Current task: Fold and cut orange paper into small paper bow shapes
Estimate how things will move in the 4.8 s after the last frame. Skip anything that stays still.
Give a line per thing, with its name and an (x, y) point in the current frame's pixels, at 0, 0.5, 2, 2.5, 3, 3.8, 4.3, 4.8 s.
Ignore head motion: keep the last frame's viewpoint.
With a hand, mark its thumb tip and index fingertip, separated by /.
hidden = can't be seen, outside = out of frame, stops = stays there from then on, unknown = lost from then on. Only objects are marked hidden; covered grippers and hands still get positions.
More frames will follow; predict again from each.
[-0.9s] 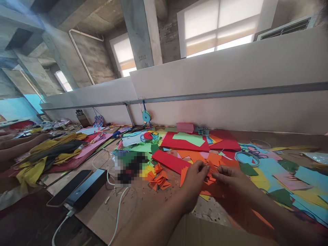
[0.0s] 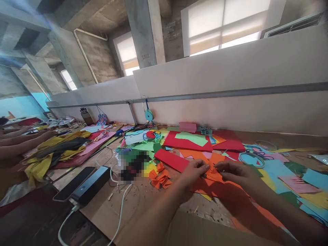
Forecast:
left hand: (213, 165)/(206, 170) (216, 168)/(208, 174) (215, 168)/(210, 173) (214, 169)/(210, 173) (213, 169)/(212, 175) stops
right hand: (220, 172)/(216, 170) (222, 178)/(219, 180) (217, 173)/(220, 178) (216, 172)/(219, 176) (216, 173)/(223, 177) (217, 175)/(223, 179) (217, 175)/(223, 179) (217, 173)/(221, 177)

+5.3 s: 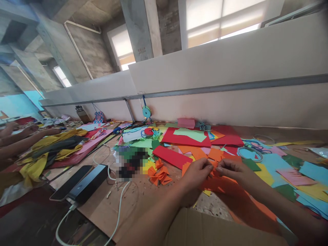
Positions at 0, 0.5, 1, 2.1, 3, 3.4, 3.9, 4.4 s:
left hand: (211, 167)/(212, 170) (212, 168)/(213, 172) (213, 166)/(212, 171) (216, 163)/(213, 168) (216, 165)/(210, 163) (212, 165)/(206, 163) (217, 166)/(214, 167) (218, 164)/(211, 166)
right hand: (216, 167)/(220, 174) (215, 168)/(220, 174) (216, 167)/(219, 172) (217, 164)/(223, 171) (218, 165)/(218, 163) (216, 168)/(215, 160) (220, 160)/(223, 166) (219, 162)/(219, 164)

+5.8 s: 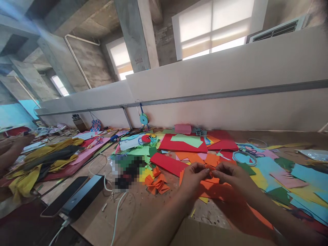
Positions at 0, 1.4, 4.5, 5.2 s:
small folded orange paper bow: (212, 174) (214, 177) (221, 183) (222, 183)
left hand: (214, 169)/(209, 170) (216, 172)/(213, 176) (220, 179)/(218, 182) (221, 179)/(219, 182)
right hand: (212, 171)/(218, 176) (239, 176)/(239, 179) unknown

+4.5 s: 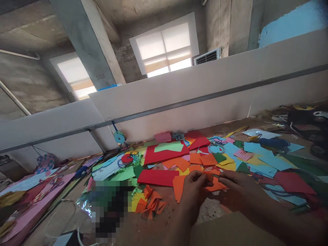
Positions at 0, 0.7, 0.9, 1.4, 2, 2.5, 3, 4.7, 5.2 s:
left hand: (207, 174)/(207, 177) (208, 174)/(207, 178) (208, 174)/(208, 178) (208, 174)/(208, 178) (209, 174)/(209, 179) (210, 175)/(209, 179) (211, 176)/(211, 180) (216, 180)/(217, 184) (214, 178)/(215, 182)

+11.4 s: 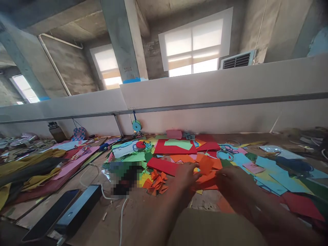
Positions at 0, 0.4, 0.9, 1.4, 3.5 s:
orange paper sheet: (208, 180) (205, 143) (187, 148) (190, 153) (206, 155)
left hand: (201, 173)/(200, 166) (182, 145)/(178, 144) (194, 149)/(197, 150) (195, 153)/(197, 153) (200, 159)/(200, 158)
right hand: (220, 175)/(217, 177) (220, 147)/(217, 149) (208, 159)/(200, 155) (204, 159)/(203, 157) unknown

